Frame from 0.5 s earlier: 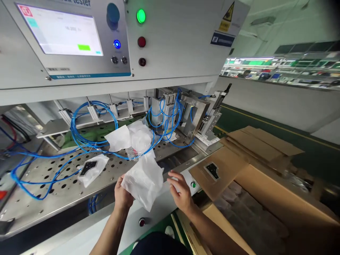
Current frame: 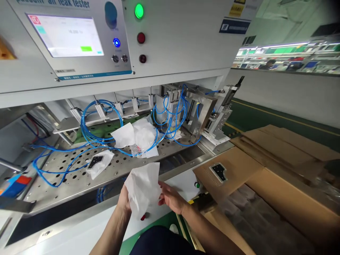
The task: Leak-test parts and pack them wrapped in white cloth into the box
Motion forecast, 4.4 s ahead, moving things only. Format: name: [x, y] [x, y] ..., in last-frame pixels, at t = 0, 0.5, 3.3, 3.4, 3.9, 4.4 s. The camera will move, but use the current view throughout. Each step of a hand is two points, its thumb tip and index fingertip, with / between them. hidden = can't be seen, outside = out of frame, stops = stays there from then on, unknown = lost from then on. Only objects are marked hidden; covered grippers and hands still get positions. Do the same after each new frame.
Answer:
white cloth bag: [143, 188] [147, 189] hidden [148, 179] [144, 178] [153, 189]
clear plastic container part: hidden hidden [215, 138] [217, 140] [167, 176] [162, 193]
left hand: [136, 178]/[139, 178] [135, 184]/[132, 185] unknown
right hand: [162, 187]/[156, 183] [166, 179]/[166, 179] [219, 143]/[220, 144] [218, 148]/[219, 148] [177, 182]/[178, 181] [171, 199]/[170, 200]

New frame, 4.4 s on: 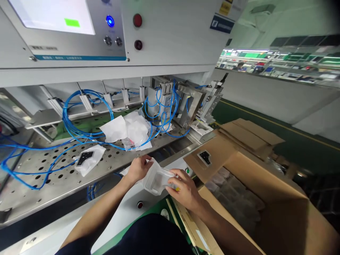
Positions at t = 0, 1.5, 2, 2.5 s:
white cloth bag: [154, 177] [152, 173] [177, 184] [201, 190]
left hand: [151, 161]/[151, 160] [177, 182]/[176, 187] [166, 168]/[162, 161] [197, 191]/[193, 182]

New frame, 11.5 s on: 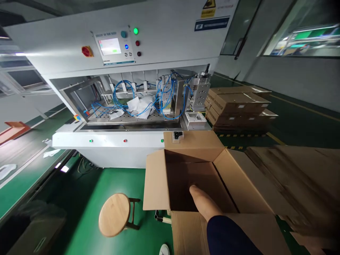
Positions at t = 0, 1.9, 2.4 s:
clear plastic part with black insert: [177, 136] [175, 132] [152, 119]

